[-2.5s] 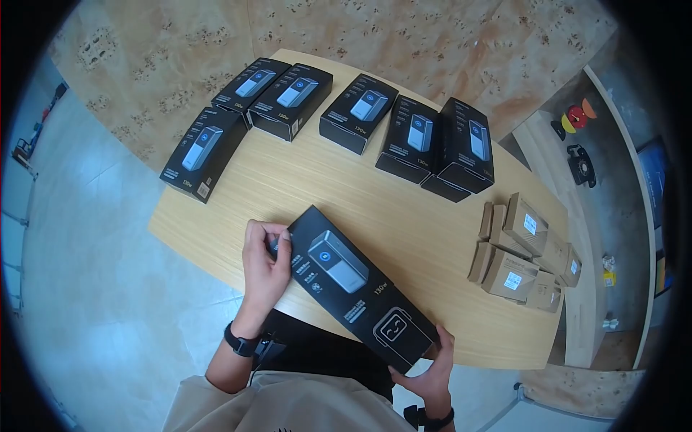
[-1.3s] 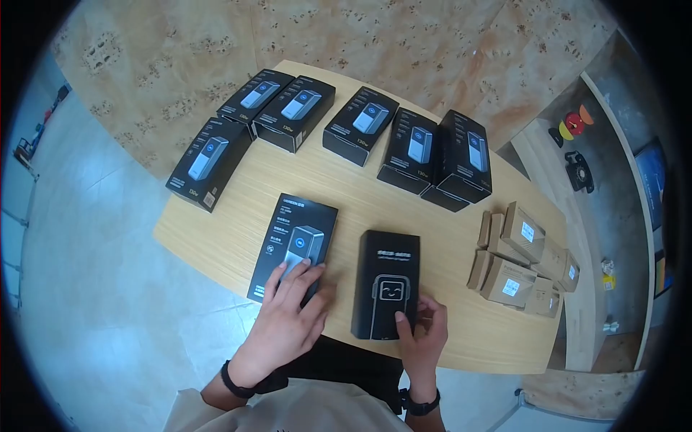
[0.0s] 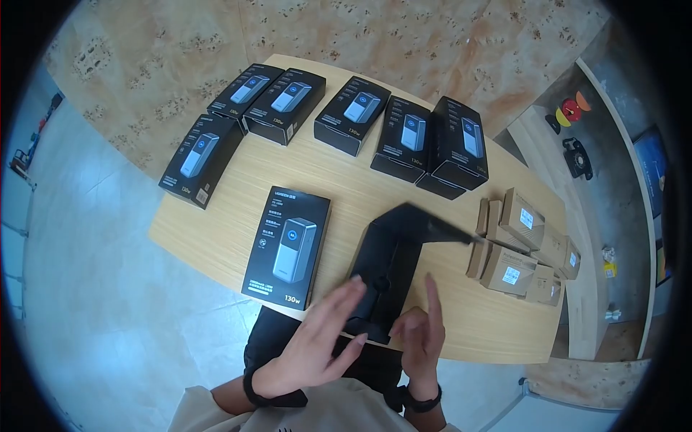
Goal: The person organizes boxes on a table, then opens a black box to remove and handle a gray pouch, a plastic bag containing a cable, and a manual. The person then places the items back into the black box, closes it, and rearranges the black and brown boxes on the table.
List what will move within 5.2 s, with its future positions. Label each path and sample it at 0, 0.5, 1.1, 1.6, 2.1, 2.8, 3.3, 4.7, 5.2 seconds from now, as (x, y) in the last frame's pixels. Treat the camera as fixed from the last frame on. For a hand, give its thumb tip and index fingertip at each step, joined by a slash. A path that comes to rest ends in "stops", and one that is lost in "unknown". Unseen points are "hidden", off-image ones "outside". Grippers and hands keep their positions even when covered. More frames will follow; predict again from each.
black flip-lid box: (384, 281) (394, 282) (383, 276) (379, 279) (377, 280) (381, 281) (377, 282) (404, 277) (404, 277)
gray drawstring pouch: hidden hidden hidden (378, 277) (378, 277) (378, 277) (378, 277) (394, 263) (487, 197)
left hand: (361, 339)/(356, 288) (370, 340)/(375, 311) (370, 332)/(376, 304) (329, 302)/(329, 278) (342, 315)/(340, 285) (352, 323)/(347, 284) (357, 344)/(348, 282) (292, 259)/(293, 215) (463, 233)/(435, 167)
right hand: (415, 314)/(416, 286) (404, 316)/(411, 292) (381, 319)/(386, 299) (358, 323)/(383, 293) (381, 317)/(396, 299) (406, 311)/(419, 289) (397, 304)/(408, 279) (392, 273)/(406, 256) (462, 203)/(483, 189)

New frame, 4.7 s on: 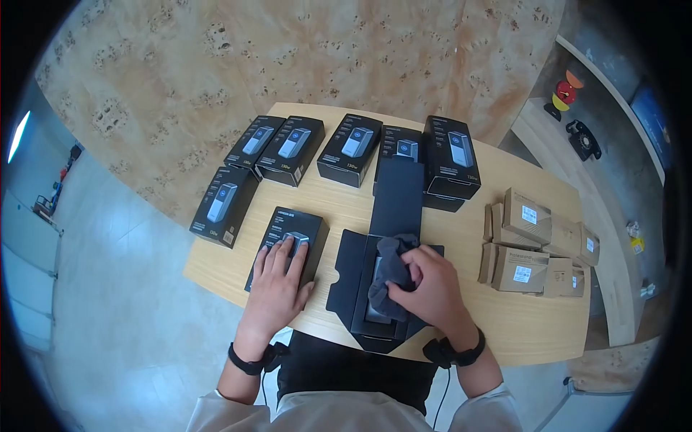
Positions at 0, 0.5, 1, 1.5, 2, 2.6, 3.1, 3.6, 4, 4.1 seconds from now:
gray drawstring pouch: (390, 275) (444, 202) (430, 166) (449, 192) (451, 198) (436, 190) (430, 226) (426, 228) (403, 249) (403, 247)
left hand: (306, 283)/(302, 244) (428, 237)/(397, 186) (376, 213)/(393, 172) (364, 222)/(375, 178) (431, 230)/(429, 202) (390, 200)/(398, 182) (398, 211)/(405, 199) (399, 227)/(376, 228) (377, 227)/(361, 222) (374, 226)/(363, 221)
right hand: (393, 285)/(404, 269) (433, 212)/(453, 196) (445, 209)/(462, 167) (476, 187)/(483, 179) (443, 204)/(457, 211) (458, 195)/(467, 177) (443, 216)/(454, 198) (447, 228)/(455, 222) (442, 250)/(451, 249) (445, 261)/(447, 256)

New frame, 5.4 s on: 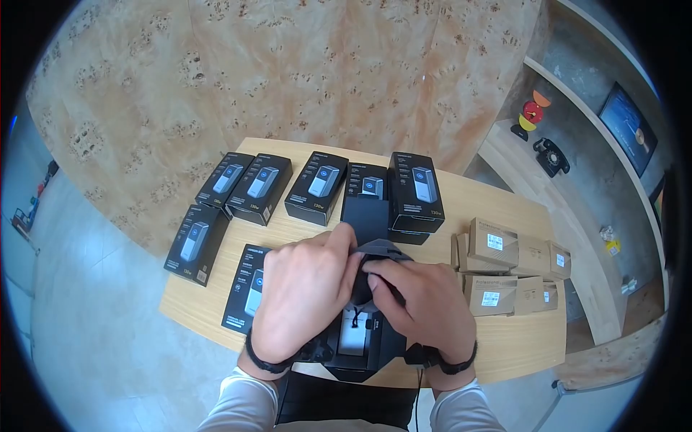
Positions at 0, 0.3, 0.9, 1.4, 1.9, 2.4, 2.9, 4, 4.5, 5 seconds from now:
gray drawstring pouch: (372, 270) (382, 281) (397, 269) (406, 280) (401, 270) (403, 295) (374, 273) (361, 315) (347, 337) (345, 333)
small clear plastic bag: hidden hidden hidden hidden hidden (418, 271) (454, 252) (409, 264) (403, 279) (404, 268)
bundled black cable: hidden hidden hidden hidden hidden hidden (452, 254) (411, 267) hidden hidden
left hand: (357, 255)/(347, 251) (372, 260)/(362, 252) (393, 313)/(402, 222) (379, 317)/(401, 239) (356, 291)/(376, 236) (397, 300)/(406, 256) (350, 248)/(375, 226) (395, 260)/(392, 248) (385, 284)/(385, 275) (386, 274)/(381, 268)
right hand: (376, 286)/(378, 277) (375, 292)/(375, 281) (416, 280)/(411, 263) (432, 285)/(429, 271) (439, 255)/(440, 246) (433, 252)/(432, 243) (504, 225)/(507, 214) (434, 256)/(438, 235) (421, 265)/(423, 249) (416, 259)/(424, 243)

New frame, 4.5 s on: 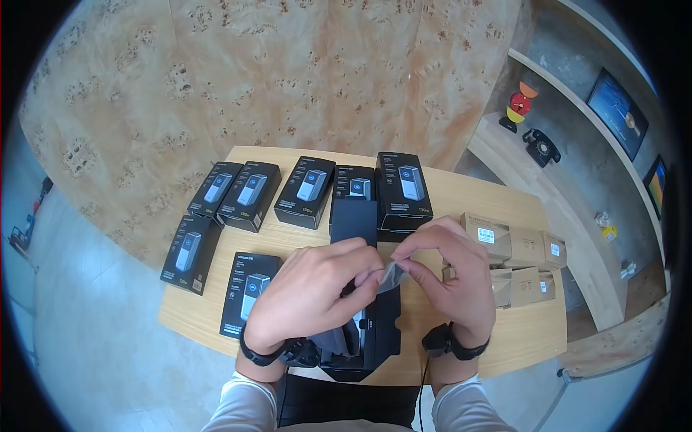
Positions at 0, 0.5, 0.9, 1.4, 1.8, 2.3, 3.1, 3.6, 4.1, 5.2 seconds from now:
gray drawstring pouch: (335, 337) (333, 333) (346, 332) (347, 330) (343, 332) (345, 329) (342, 322) (309, 260) (333, 323) (326, 328)
small clear plastic bag: (387, 276) (387, 266) (387, 254) (388, 253) (383, 253) (382, 249) (379, 259) (382, 259) (385, 259) (379, 267)
left hand: (369, 282)/(370, 274) (370, 272)/(365, 267) (376, 269)/(371, 266) (374, 266)/(369, 263) (375, 273)/(367, 265) (374, 267)/(362, 268) (370, 251)/(354, 257) (390, 267)/(376, 270) (386, 282)/(364, 241) (383, 295)/(362, 257)
right hand: (405, 263)/(405, 246) (399, 256)/(405, 239) (385, 251)/(395, 255) (388, 255)/(393, 257) (389, 263)/(391, 263) (384, 271)/(391, 269) (390, 259)/(391, 247) (393, 270)/(390, 259) (395, 266)/(397, 247) (403, 263)/(402, 243)

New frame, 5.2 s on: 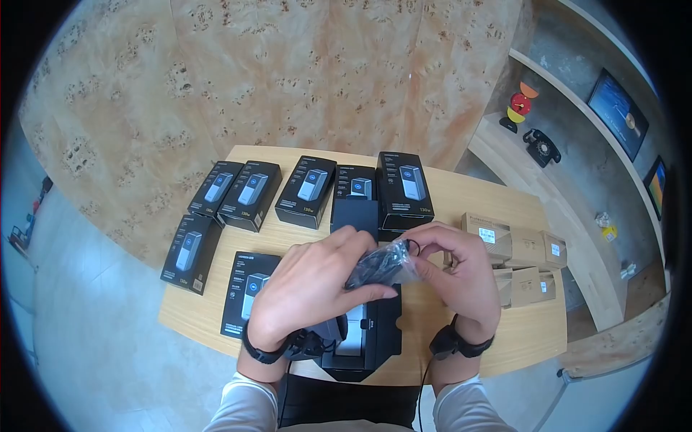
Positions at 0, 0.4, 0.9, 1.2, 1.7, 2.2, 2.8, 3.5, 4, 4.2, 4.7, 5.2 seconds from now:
small clear plastic bag: (382, 267) (379, 266) (374, 261) (371, 262) (375, 264) (369, 268) (372, 269) (372, 271) (373, 274) (374, 270) (377, 274) (385, 281)
bundled black cable: (386, 262) (388, 258) (406, 245) (409, 252) (408, 251) (409, 251) (406, 258) (403, 258) (424, 249) (439, 235) (435, 242) (437, 241)
left hand: (385, 294)/(364, 256) (384, 290)/(370, 256) (370, 282)/(359, 251) (366, 278)/(359, 250) (366, 281)/(364, 250) (385, 289)/(371, 251) (389, 286)/(376, 256) (381, 276)/(371, 255) (380, 278)/(375, 260) (379, 270)/(364, 255) (378, 274)/(370, 256) (376, 285)/(360, 272)
right hand: (405, 263)/(404, 242) (399, 266)/(400, 241) (425, 235)/(426, 220) (429, 246)/(428, 226) (420, 250)/(422, 233) (428, 241)/(430, 225) (415, 256)/(421, 234) (411, 257)/(415, 234) (438, 235)/(442, 220) (468, 212)/(465, 204) (467, 220)/(463, 209) (465, 226)/(465, 213)

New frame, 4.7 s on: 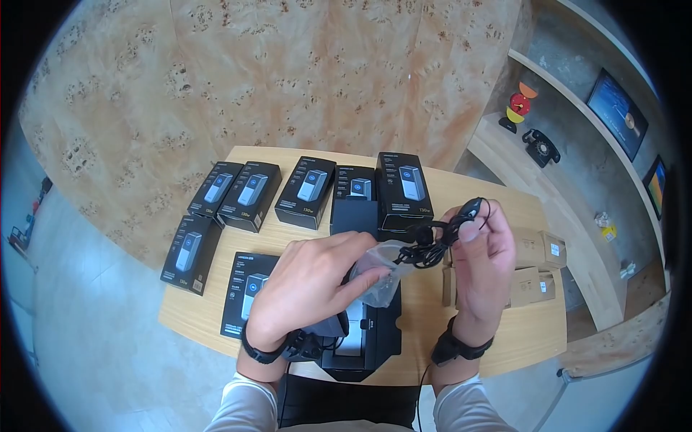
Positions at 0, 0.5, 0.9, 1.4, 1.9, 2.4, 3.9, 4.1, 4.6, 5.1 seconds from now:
gray drawstring pouch: (329, 325) (326, 330) (321, 334) (317, 334) (326, 329) (330, 328) (324, 328) (324, 326) (325, 314) (349, 321)
small clear plastic bag: (377, 274) (385, 281) (383, 288) (374, 294) (382, 297) (387, 289) (368, 298) (367, 296) (378, 277) (388, 254)
bundled black cable: (435, 242) (437, 241) (442, 241) (446, 241) (457, 236) (456, 234) (422, 254) (419, 253) (416, 235) (416, 229)
left hand: (377, 274)/(370, 256) (376, 285)/(360, 272) (378, 293)/(355, 279) (362, 297)/(346, 285) (383, 284)/(373, 272) (385, 278)/(376, 263) (383, 267)/(375, 256) (381, 267)/(376, 255) (379, 252)/(366, 231) (405, 276)/(378, 214)
right hand: (467, 220)/(463, 209) (464, 226)/(464, 213) (470, 227)/(470, 212) (478, 227)/(476, 213) (495, 224)/(492, 210) (494, 218)/(492, 209) (443, 244)/(429, 225) (438, 240)/(428, 223) (435, 221)/(428, 208) (437, 217)/(432, 204)

